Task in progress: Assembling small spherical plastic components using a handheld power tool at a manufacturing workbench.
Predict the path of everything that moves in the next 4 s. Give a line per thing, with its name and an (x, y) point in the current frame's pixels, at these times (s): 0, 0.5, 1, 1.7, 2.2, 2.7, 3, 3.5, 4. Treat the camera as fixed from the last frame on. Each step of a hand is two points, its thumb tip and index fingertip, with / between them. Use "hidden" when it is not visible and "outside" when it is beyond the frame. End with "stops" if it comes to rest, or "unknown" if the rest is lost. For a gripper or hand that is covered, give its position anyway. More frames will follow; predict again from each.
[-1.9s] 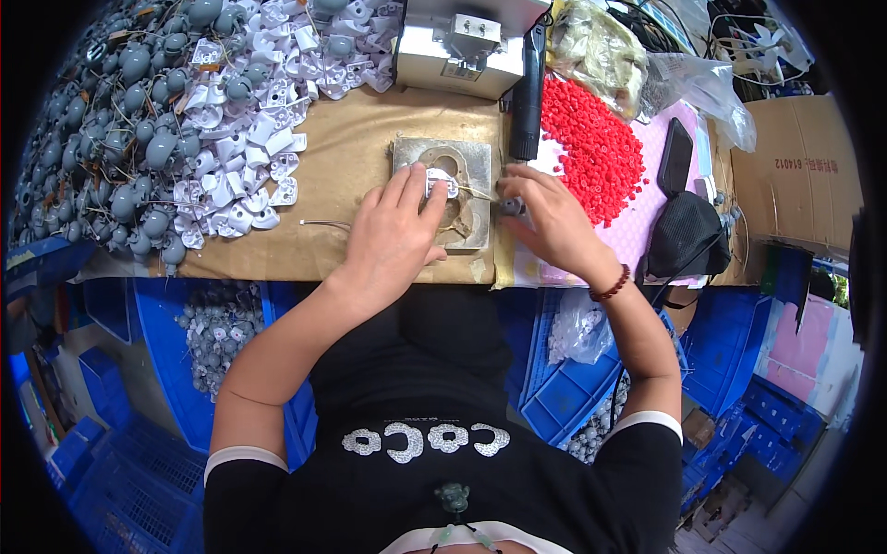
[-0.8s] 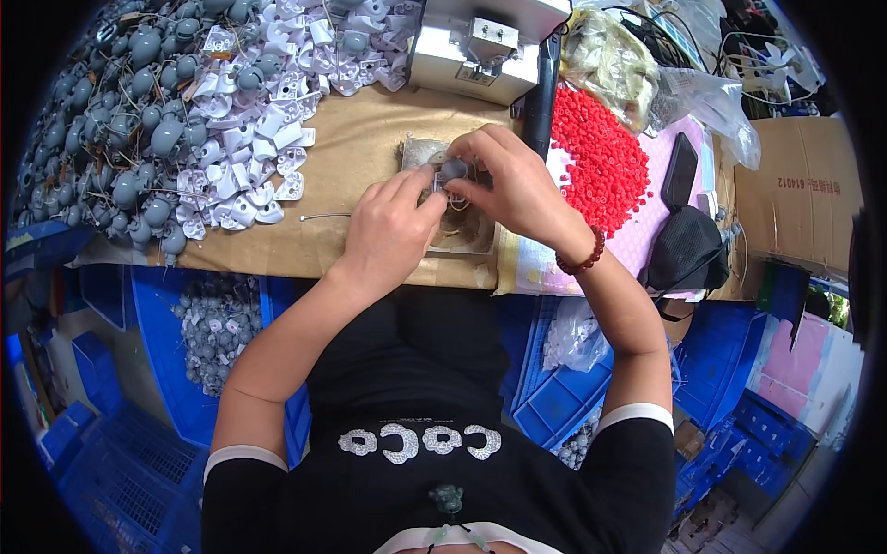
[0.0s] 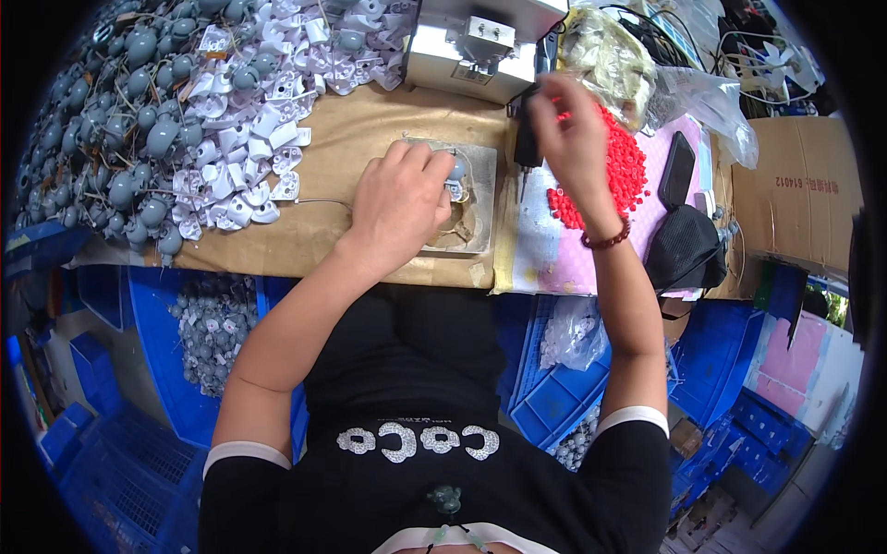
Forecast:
black electric screwdriver: (531, 111) (618, 67) (511, 7) (575, 82) (608, 115) (593, 81) (550, 83) stops
gray ball toy with cord: (455, 169) (451, 170) (453, 170) (448, 172) (442, 169) (449, 169) (453, 178) (438, 179) hidden
white plastic housing: (453, 190) (450, 190) (450, 188) (448, 188) (442, 183) (443, 189) (444, 196) (423, 191) hidden
left hand: (437, 195)/(446, 166) (438, 194)/(444, 167) (439, 197)/(445, 166) (439, 195)/(445, 169) (439, 197)/(446, 169) (436, 195)/(440, 160) (439, 202)/(442, 171) (427, 202)/(423, 165) (255, 258)/(262, 224)
right hand: (521, 114)/(531, 86) (591, 64)/(653, 49) outside (473, 100)/(527, 22) (458, 147)/(513, 71) (540, 68)/(560, 53) (531, 115)/(546, 89) (471, 119)/(462, 105) (561, 177)/(556, 174)

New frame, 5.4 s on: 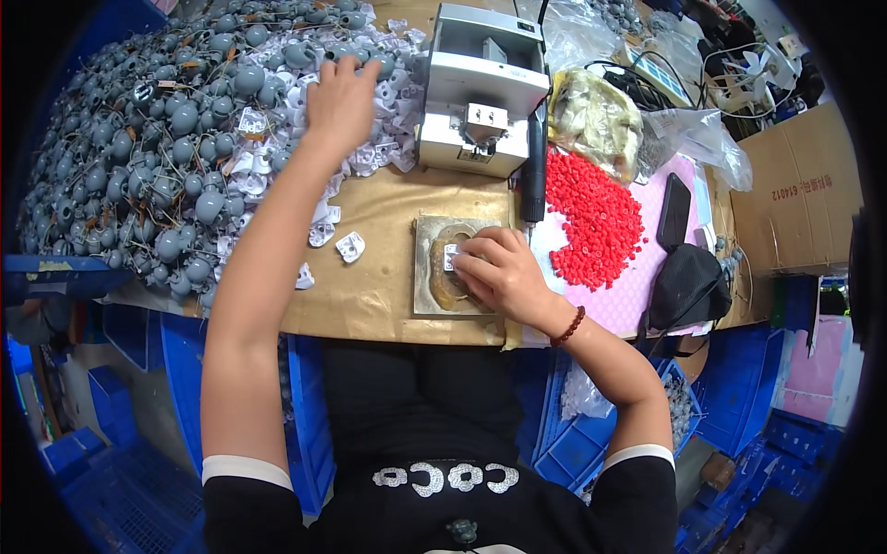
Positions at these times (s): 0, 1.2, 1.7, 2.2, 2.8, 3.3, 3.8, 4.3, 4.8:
black electric screwdriver: (535, 159) (535, 159) (535, 159) (535, 159) (535, 159) (535, 159) (535, 159) (536, 166) (648, 122)
gray ball toy with cord: hidden (411, 299) (433, 299) (432, 292) (517, 267) (503, 226) (466, 243) stops
left hand: (371, 99)/(381, 70) (428, 303)/(433, 287) (433, 311)/(449, 305) (447, 309)/(456, 299) (441, 287)/(463, 258) (442, 284)/(461, 259) (445, 283)/(455, 265) (457, 265)/(463, 242) (458, 266)/(464, 244)
right hand: (466, 277)/(460, 261) (488, 287)/(474, 281) (477, 270)/(469, 257) (476, 282)/(465, 265) (530, 277)/(523, 249) (502, 240)/(500, 205) (470, 255)/(470, 218) (530, 169)/(556, 135) (615, 120)/(628, 84)

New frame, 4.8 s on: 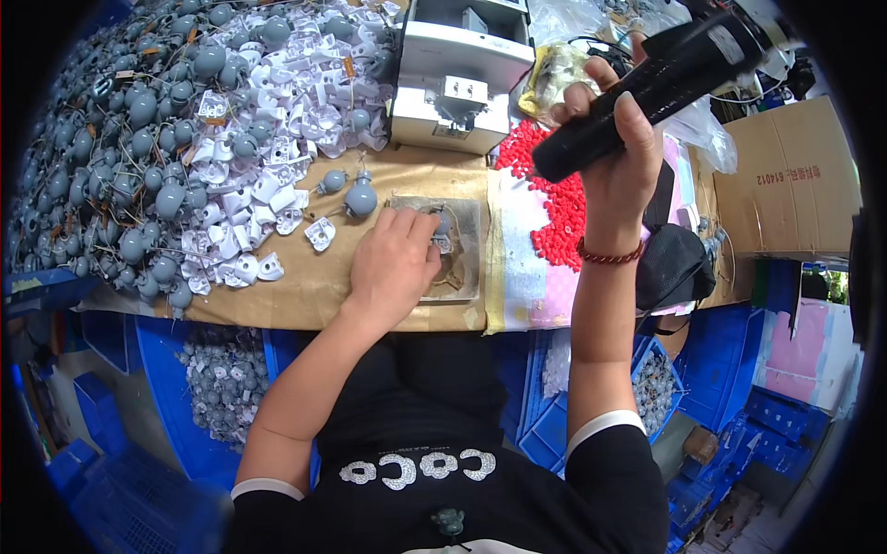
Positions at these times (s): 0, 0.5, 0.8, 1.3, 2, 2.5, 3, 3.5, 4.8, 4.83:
black electric screwdriver: (649, 97) (492, 51) (530, 115) (540, 143) (555, 161) (536, 132) (515, 151) stops
white plastic housing: (320, 234) (320, 234) (320, 234) (320, 234) (320, 234) (320, 234) (320, 234) (320, 234) (428, 240) (428, 240)
left hand: (432, 250)/(437, 226) (432, 250)/(437, 223) (431, 250)/(434, 222) (431, 249)/(432, 229) (433, 252)/(432, 230) (432, 254)/(434, 228) (433, 254)/(434, 230) (242, 377)/(247, 348) (364, 219)/(369, 181) (362, 219)/(369, 182)
right hand: (608, 94)/(620, 57) (449, 36)/(461, 31) (454, 125)/(489, 96) (437, 196)/(476, 128) (438, 213)/(456, 166) (525, 148)/(545, 120) (464, 193)/(466, 194) (542, 195)/(541, 185) (441, 256)/(439, 245) (442, 256)/(438, 245)

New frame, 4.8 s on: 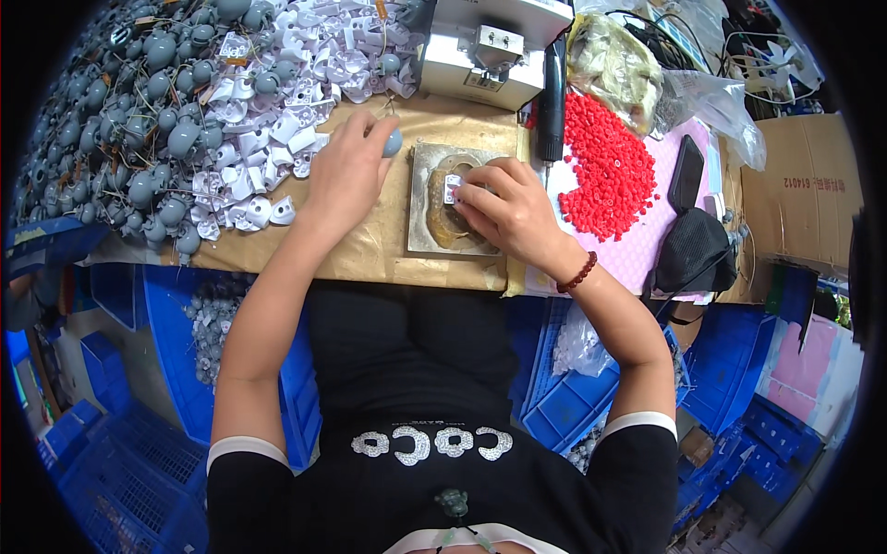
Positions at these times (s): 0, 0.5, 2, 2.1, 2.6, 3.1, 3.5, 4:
black electric screwdriver: (552, 100) (552, 100) (552, 100) (552, 100) (552, 100) (552, 100) (550, 104) (663, 59)
gray ball toy with cord: (389, 143) (398, 244) (520, 187) (520, 186) (487, 171) (467, 172) stops
left hand: (385, 164)/(394, 126) (346, 259)/(393, 237) (459, 241)/(463, 194) (459, 238)/(463, 193) (447, 218)/(457, 196) (447, 215)/(453, 200) (458, 200)/(465, 171) (458, 200)/(465, 172)
right hand: (466, 207)/(464, 194) (463, 214)/(454, 140) (508, 204)/(503, 174) (509, 200)/(504, 171) (491, 185)/(485, 149) (460, 186)/(479, 158) (549, 110)/(558, 89) (621, 65)/(652, 42)

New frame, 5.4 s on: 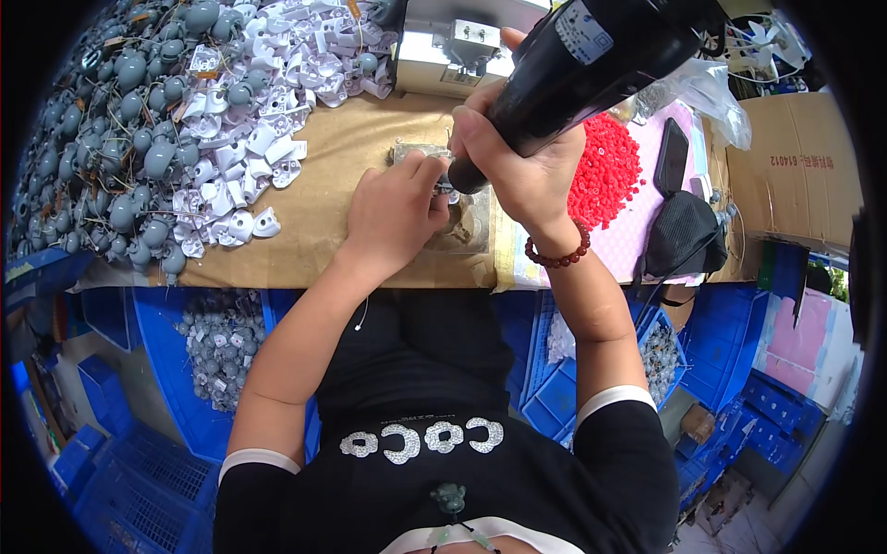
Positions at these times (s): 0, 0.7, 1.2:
black electric screwdriver: (575, 72) (585, 92) (574, 72)
right hand: (454, 120)/(494, 57) (444, 158)/(474, 77) (475, 110)/(506, 63)

